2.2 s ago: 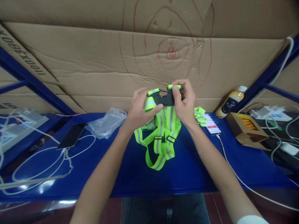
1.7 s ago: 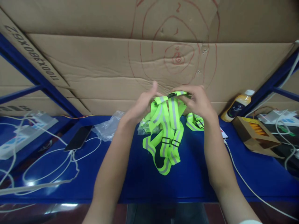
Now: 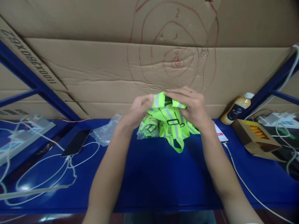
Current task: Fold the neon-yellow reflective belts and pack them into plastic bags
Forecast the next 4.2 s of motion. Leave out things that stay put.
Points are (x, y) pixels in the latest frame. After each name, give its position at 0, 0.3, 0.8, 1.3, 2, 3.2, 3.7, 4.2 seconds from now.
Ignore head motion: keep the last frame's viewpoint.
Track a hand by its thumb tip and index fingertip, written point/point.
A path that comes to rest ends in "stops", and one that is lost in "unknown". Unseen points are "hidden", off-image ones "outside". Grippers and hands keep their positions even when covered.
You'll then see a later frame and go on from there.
neon-yellow reflective belt: (169, 115) (164, 114) (167, 109) (166, 110) (163, 104) (170, 101) (168, 105) (173, 98)
left hand: (163, 99)/(165, 103) (164, 110)/(162, 97) (164, 108)/(163, 102) (166, 117)/(166, 106) unknown
right hand: (174, 103)/(163, 97) (171, 116)/(162, 94) (178, 106)/(169, 105) (170, 117)/(164, 99) (174, 104)/(159, 96) (173, 107)/(172, 93) (164, 117)/(166, 90) (178, 99)/(175, 93)

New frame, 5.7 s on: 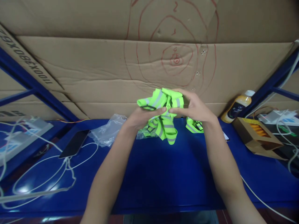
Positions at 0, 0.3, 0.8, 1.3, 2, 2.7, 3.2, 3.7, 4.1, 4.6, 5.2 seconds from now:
neon-yellow reflective belt: (163, 106) (163, 100) (159, 98) (163, 96) (162, 99) (173, 95) (184, 86) (181, 92) (171, 102) (171, 105) (169, 107)
clear plastic zip bag: (110, 129) (110, 129) (110, 129) (110, 129) (110, 129) (110, 129) (113, 128) (142, 97) (141, 107) (141, 111) (142, 114)
left hand: (169, 109)/(167, 105) (155, 86)/(166, 93) (162, 98)/(158, 92) (169, 100)/(164, 93) (164, 95)/(162, 91) (149, 90)/(154, 90) (131, 124)/(115, 110) (160, 112)/(147, 74) (166, 114)/(152, 83) (170, 116)/(161, 97) (171, 118)/(161, 97)
right hand: (168, 115)/(164, 94) (168, 102)/(167, 87) (169, 114)/(162, 93) (165, 99)/(166, 92) (177, 83)/(164, 82) (172, 87)/(172, 86) (186, 80)/(180, 76) (174, 89)/(183, 85) (161, 101)/(170, 97) (162, 105)/(172, 100) (161, 106)/(168, 102)

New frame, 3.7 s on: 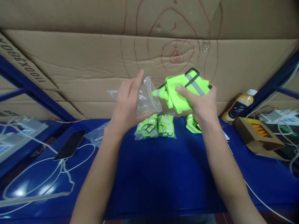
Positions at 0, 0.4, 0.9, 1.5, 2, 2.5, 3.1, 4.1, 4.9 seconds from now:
neon-yellow reflective belt: (182, 91) (171, 102) (171, 105) (169, 107) (166, 108) (165, 111) (160, 110) (160, 112) (155, 107)
clear plastic zip bag: (140, 96) (139, 108) (140, 111) (141, 114) (141, 115) (144, 117) (144, 114) (144, 112) (147, 110)
left hand: (159, 113)/(146, 71) (166, 115)/(152, 81) (170, 116)/(160, 96) (172, 118)/(161, 96) (166, 120)/(161, 94) (167, 122)/(160, 89) (162, 119)/(156, 103) (159, 119)/(162, 103) (163, 117)/(155, 100)
right hand: (175, 87)/(184, 84) (161, 101)/(171, 96) (162, 105)/(172, 100) (161, 106)/(168, 101) (164, 109)/(164, 101) (160, 107)/(162, 107) (162, 107)/(156, 95) (155, 104)/(157, 102) (159, 112)/(154, 99)

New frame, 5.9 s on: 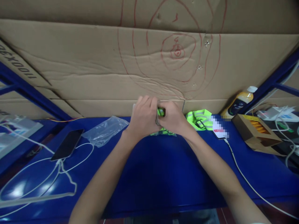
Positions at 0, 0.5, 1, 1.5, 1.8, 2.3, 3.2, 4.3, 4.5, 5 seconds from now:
neon-yellow reflective belt: (158, 113) (142, 117) (139, 126) (153, 112) (151, 112) (154, 111) (150, 117) (121, 123) (126, 127) (126, 126)
clear plastic zip bag: (147, 114) (143, 117) (140, 123) (151, 109) (151, 110) (154, 109) (149, 115) (121, 122) (126, 126) (126, 126)
left hand: (158, 117)/(159, 108) (162, 119)/(164, 109) (135, 93)/(145, 84) (154, 90)/(154, 95) (148, 89)/(149, 95) (147, 90)/(150, 96) (153, 95)/(152, 99) (120, 104)/(121, 106) (126, 110)/(126, 112) (119, 108)/(119, 108)
right hand: (157, 116)/(157, 116) (162, 119)/(154, 122) (150, 103)/(153, 102) (163, 91)/(164, 96) (163, 90)/(164, 95) (167, 89)/(169, 91) (156, 100)/(161, 99) (179, 87)/(179, 88) (191, 95)/(193, 95) (197, 115)/(191, 111)

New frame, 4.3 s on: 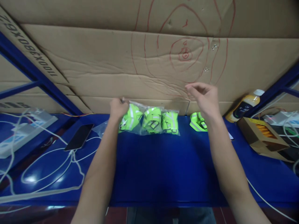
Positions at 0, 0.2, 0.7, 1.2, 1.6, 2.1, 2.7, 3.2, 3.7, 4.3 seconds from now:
neon-yellow reflective belt: (199, 122) (199, 122) (203, 120) (202, 98) (183, 95) (162, 106) (205, 107) (215, 96) (182, 125) (193, 120)
left hand: (129, 102)/(129, 104) (133, 108)/(133, 110) (127, 106)/(127, 106) (194, 101)/(181, 90) (162, 87)/(155, 89) (147, 81)/(151, 85) (186, 103)/(178, 109) (190, 110)/(190, 104) (178, 111)/(170, 100) (187, 115)/(180, 99)
right hand: (186, 87)/(186, 89) (197, 96)/(199, 97) (201, 116)/(196, 113) (194, 82)/(196, 78) (206, 79)/(204, 78) unknown

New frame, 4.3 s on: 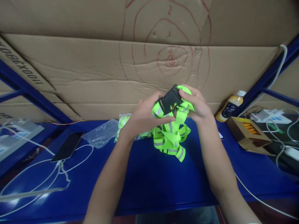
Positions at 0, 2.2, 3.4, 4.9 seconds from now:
neon-yellow reflective belt: (172, 124) (162, 134) (163, 135) (164, 126)
left hand: (175, 118)/(168, 103) (87, 71)/(91, 60) (160, 98)/(163, 105) (161, 96)/(161, 101)
right hand: (178, 91)/(177, 95) (207, 78)/(209, 79) (170, 98)/(166, 98) (168, 102)/(167, 103)

